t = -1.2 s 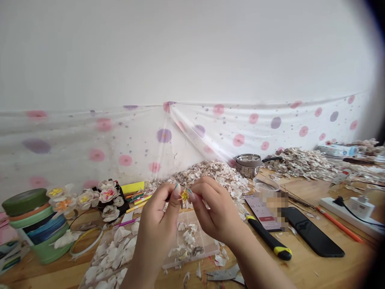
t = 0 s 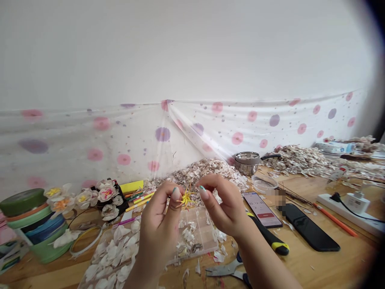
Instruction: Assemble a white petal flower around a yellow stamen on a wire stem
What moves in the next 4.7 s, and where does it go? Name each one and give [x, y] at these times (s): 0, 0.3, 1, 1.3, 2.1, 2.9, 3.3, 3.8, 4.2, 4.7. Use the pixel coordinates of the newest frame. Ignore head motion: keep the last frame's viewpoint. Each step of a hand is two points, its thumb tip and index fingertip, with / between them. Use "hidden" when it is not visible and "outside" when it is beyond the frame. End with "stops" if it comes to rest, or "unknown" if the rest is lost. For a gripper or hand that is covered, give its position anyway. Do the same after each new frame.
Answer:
yellow stamen on wire stem: [186, 197] [191, 201] [195, 203] [195, 202] [193, 207] [197, 207] [198, 208] [199, 209] stops
left hand: [180, 188]/[184, 201] [187, 189]/[187, 205] [190, 190]/[190, 207] [191, 190]/[191, 207] [190, 191]/[189, 212] [197, 191]/[189, 215] [197, 191]/[190, 216] [201, 192]/[189, 216] stops
right hand: [201, 192]/[196, 193] [200, 195]/[197, 200] [206, 184]/[208, 208] [200, 194]/[205, 208] [207, 193]/[208, 206] [201, 205]/[205, 211] [202, 207]/[204, 212] [201, 205]/[209, 214] [203, 201]/[217, 218] [201, 204]/[210, 215]

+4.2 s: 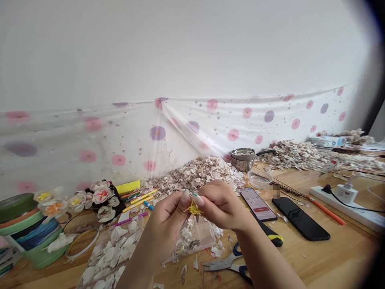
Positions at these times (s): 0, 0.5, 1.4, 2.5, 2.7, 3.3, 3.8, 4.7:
yellow stamen on wire stem: [194, 209] [194, 209] [191, 215] [181, 206] [182, 207] [187, 208] [180, 204] [181, 201]
left hand: [193, 192]/[185, 217] [192, 192]/[186, 215] [187, 198]/[189, 220] [176, 193]/[181, 215] [175, 193]/[180, 214] [183, 195]/[184, 215] [174, 192]/[180, 209] [174, 190]/[182, 202]
right hand: [195, 199]/[211, 215] [194, 202]/[203, 212] [198, 206]/[204, 216] [202, 201]/[201, 208] [193, 210]/[196, 220] [194, 202]/[201, 214] [200, 192]/[200, 213] [202, 195]/[198, 211]

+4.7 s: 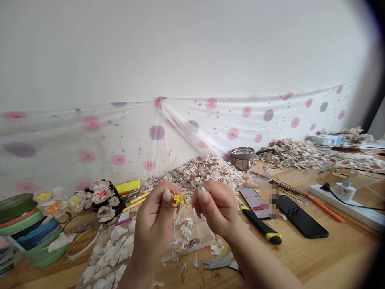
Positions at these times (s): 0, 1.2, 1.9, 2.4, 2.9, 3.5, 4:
left hand: [172, 190]/[180, 201] [173, 191]/[181, 201] [172, 188]/[180, 198] [173, 189]/[180, 197] [175, 190]/[182, 196] [178, 190]/[182, 194] [175, 188]/[179, 191]
right hand: [200, 194]/[196, 210] [187, 189]/[199, 212] [189, 199]/[189, 206] [186, 197]/[192, 208] [187, 194]/[189, 198] [200, 179]/[200, 196] [185, 191]/[191, 204]

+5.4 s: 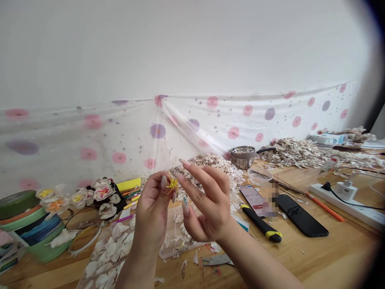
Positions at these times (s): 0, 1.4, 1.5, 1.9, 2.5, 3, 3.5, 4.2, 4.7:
yellow stamen on wire stem: [173, 185] [171, 185] [169, 183] [159, 179] [168, 185] [172, 182] [163, 203] outside outside
left hand: [173, 182]/[169, 178] [177, 185]/[171, 171] [174, 184]/[167, 170] [163, 180]/[159, 169] [174, 191]/[176, 188] [150, 188]/[148, 168] unknown
right hand: [188, 202]/[177, 177] [185, 187]/[182, 159] [176, 197]/[166, 171] [167, 203]/[164, 203] [172, 192]/[169, 204] [171, 190]/[166, 196] [170, 227]/[177, 229] outside outside

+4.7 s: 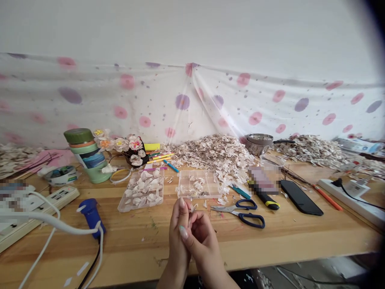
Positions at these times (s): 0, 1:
yellow stamen on wire stem: [186, 210] [183, 202]
left hand: [185, 199]/[190, 211] [206, 199]/[203, 210]
right hand: [182, 231]/[187, 227] [208, 201]/[191, 224]

